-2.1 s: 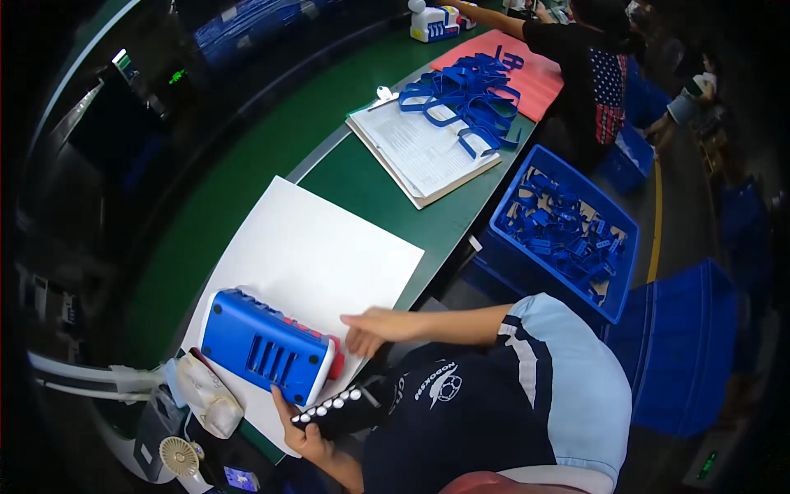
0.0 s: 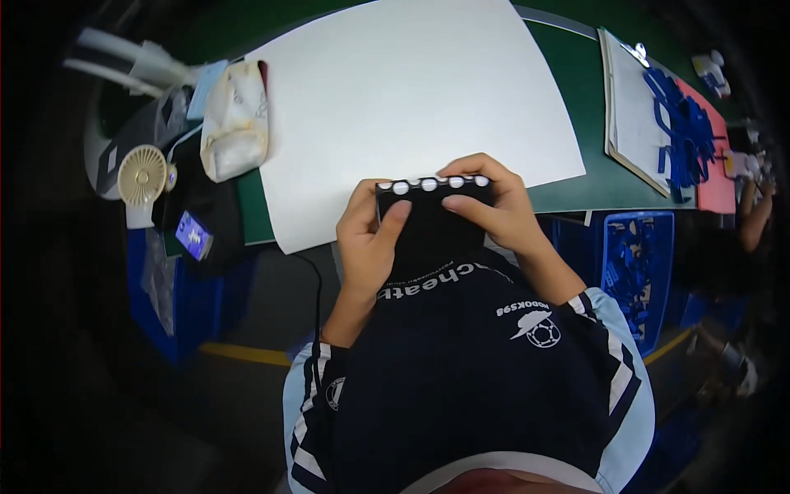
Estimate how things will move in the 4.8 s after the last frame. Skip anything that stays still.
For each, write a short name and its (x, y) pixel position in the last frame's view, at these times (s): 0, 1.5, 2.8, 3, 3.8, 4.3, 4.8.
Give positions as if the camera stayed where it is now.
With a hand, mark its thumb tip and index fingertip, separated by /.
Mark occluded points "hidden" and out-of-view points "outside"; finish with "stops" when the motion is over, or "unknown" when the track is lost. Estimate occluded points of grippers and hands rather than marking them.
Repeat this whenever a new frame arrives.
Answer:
black sheet of adhesive pads: (434, 212) (419, 239) (373, 184) stops
left hand: (407, 201)/(401, 195) (408, 231)/(402, 243) (354, 172)/(354, 165) unknown
right hand: (445, 201)/(442, 176) (428, 222)/(430, 224) (381, 171)/(384, 146) stops

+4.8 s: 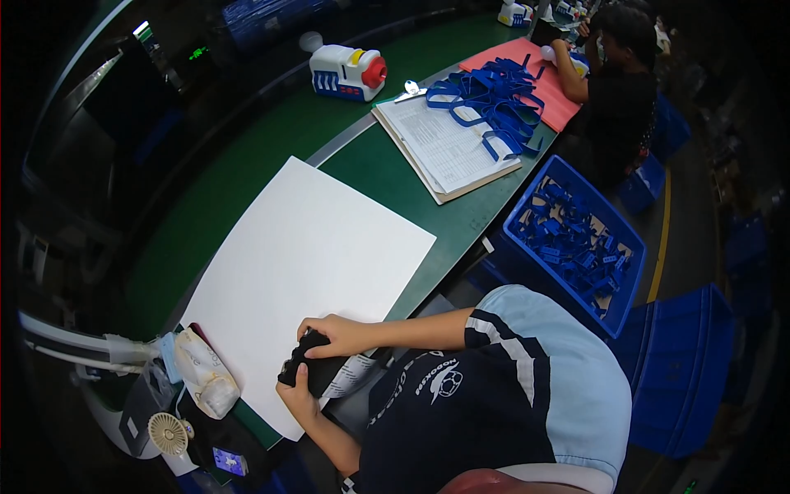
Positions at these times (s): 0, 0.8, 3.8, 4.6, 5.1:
black sheet of adhesive pads: (315, 363) (315, 363) (314, 363) (312, 363) (328, 354)
right hand: (310, 356)/(300, 339) (309, 356)/(301, 338) (308, 356)/(300, 337) (308, 356)/(300, 338) (321, 343)/(314, 329)

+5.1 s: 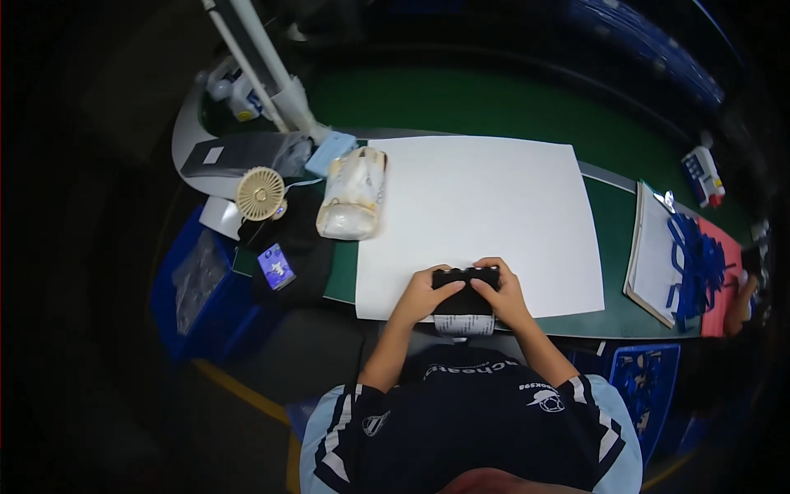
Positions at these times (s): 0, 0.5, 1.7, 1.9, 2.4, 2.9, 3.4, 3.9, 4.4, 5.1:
black sheet of adhesive pads: (465, 291) (454, 307) (314, 337) (321, 346) (392, 383) (515, 343) (511, 307) (506, 311) (499, 309) (507, 323)
white and blue toy train: (246, 98) (246, 98) (235, 101) (178, 121) (470, 216) (533, 260) (518, 231) stops
left hand: (460, 282)/(458, 281) (445, 303)/(441, 295) (301, 346)/(298, 336) (315, 352)/(315, 342) (387, 390)/(384, 373) (504, 354)/(508, 340) (508, 312)/(501, 303) (503, 315)/(503, 305) (498, 314)/(498, 305) (498, 326)/(503, 316)
right hand: (473, 280)/(477, 265) (495, 245)/(468, 245) (217, 81)/(213, 58) (169, 77)/(179, 43) (403, 105)/(398, 111) (505, 186)/(493, 167) (540, 160)/(537, 157) (547, 313)/(555, 304) (540, 315)/(546, 305) (545, 296)/(546, 293)

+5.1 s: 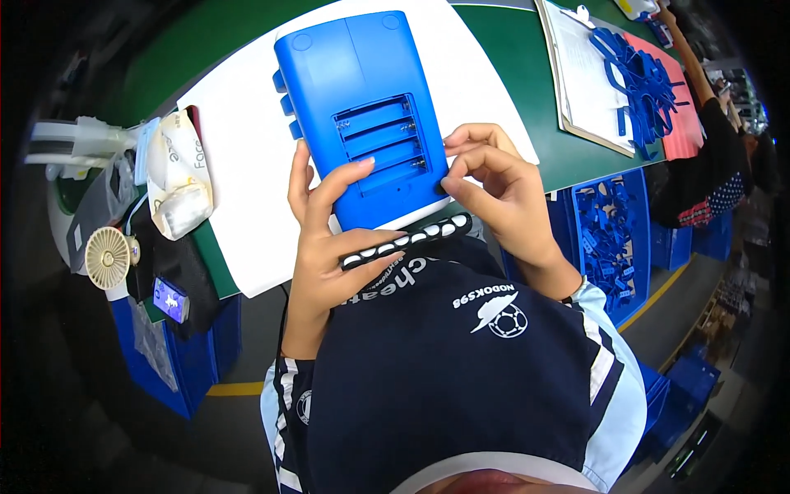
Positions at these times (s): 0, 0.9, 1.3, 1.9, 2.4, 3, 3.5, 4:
black sheet of adhesive pads: (410, 245) (407, 243) (398, 243) (403, 240) (403, 242) (406, 238) (370, 243) (409, 235)
left hand: (400, 254)/(399, 239) (403, 253)/(398, 241) (405, 249)/(400, 234) (397, 254)/(390, 239) (399, 257)/(390, 243) (401, 251)/(393, 237) (402, 248)/(388, 239) (406, 250)/(383, 245)
right hand: (447, 189)/(449, 182) (439, 190)/(449, 158) (420, 249)/(421, 229) (395, 17)/(387, 16) (393, 18)/(386, 16) (393, 17)/outside (390, 250)/(381, 231) (295, 29)/(306, 17)

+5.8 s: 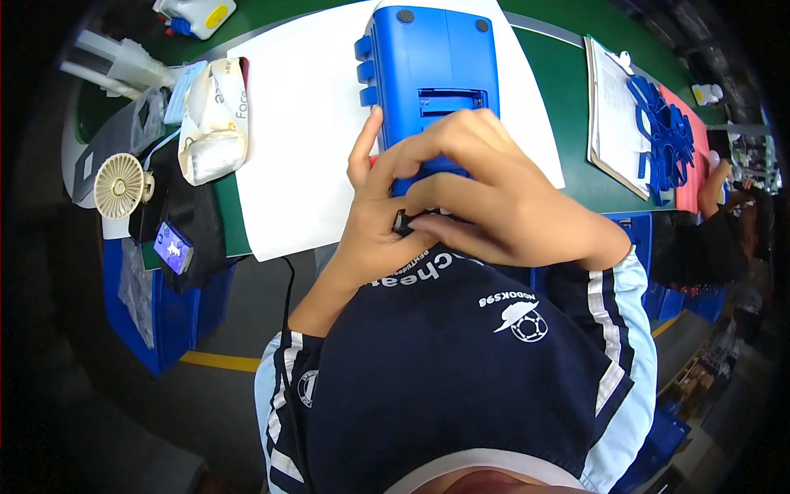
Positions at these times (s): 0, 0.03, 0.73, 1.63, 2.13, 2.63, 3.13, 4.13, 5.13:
black sheet of adhesive pads: (407, 224) (408, 224) (447, 230) (442, 228) (379, 261) (373, 224) (379, 220) (454, 234) (442, 201)
white and blue toy train: (434, 96) (435, 96) (444, 98) (439, 100) (374, 119) outside (633, 19) stops
white and blue toy train: (197, 14) (197, 14) (197, 14) (197, 14) (197, 14) (197, 14) (197, 14) (448, 123) (454, 87)
round black foot pad: (481, 25) (483, 25) (494, 27) (488, 26) (394, 37) hidden hidden hidden hidden
round black foot pad: (405, 16) (407, 15) (422, 14) (413, 14) (316, 60) hidden hidden hidden hidden
round black foot pad: hidden hidden (439, 190) (426, 191) (360, 208) hidden hidden hidden hidden
left hand: (449, 227)/(443, 206) (451, 225)/(446, 203) (458, 239)/(436, 228) (452, 238)/(433, 226) (361, 270)/(359, 251) (365, 227)/(379, 180) (372, 221)/(382, 197) (440, 249)/(428, 234) (437, 215)/(422, 171)
right hand: (435, 226)/(424, 202) (433, 234)/(425, 212) (449, 196)/(449, 188) (439, 189)/(450, 158) (441, 158)/(376, 185) outside outside (369, 43)/(355, 22) (507, 193)/(521, 184)

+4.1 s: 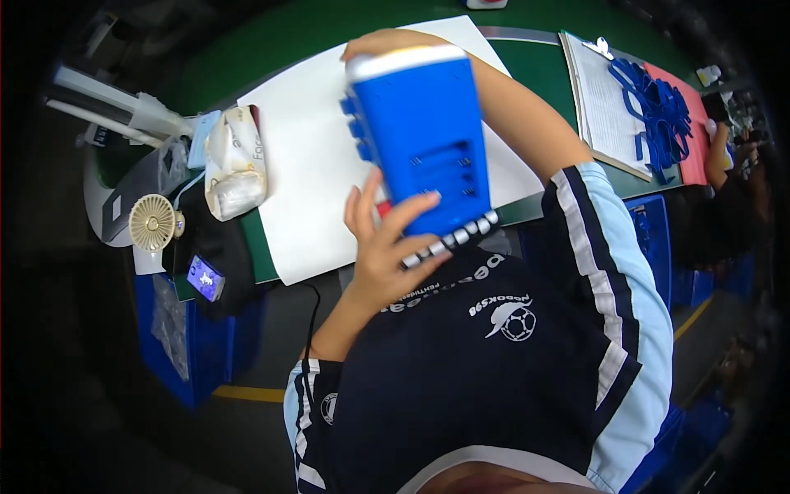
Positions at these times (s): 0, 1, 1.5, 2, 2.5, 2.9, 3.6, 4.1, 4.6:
black sheet of adhesive pads: (453, 241) (434, 211) (431, 223) (436, 222) stops
white and blue toy train: (420, 142) (404, 118) (403, 120) (404, 121) (406, 120) (399, 119) stops
left hand: (443, 256)/(430, 243) (432, 223)/(413, 187) (431, 239)/(416, 228) (435, 237)/(419, 228) (440, 238)/(423, 228) (436, 233)/(427, 213) stops
right hand: (357, 84)/(342, 66) (491, 195)/(500, 183) (478, 180)/(477, 177) (475, 178)/(476, 173) (477, 178)/(485, 172) (464, 213)/(467, 167) (436, 37)/(431, 40) (426, 39)/(425, 43) (428, 51)/(432, 41)

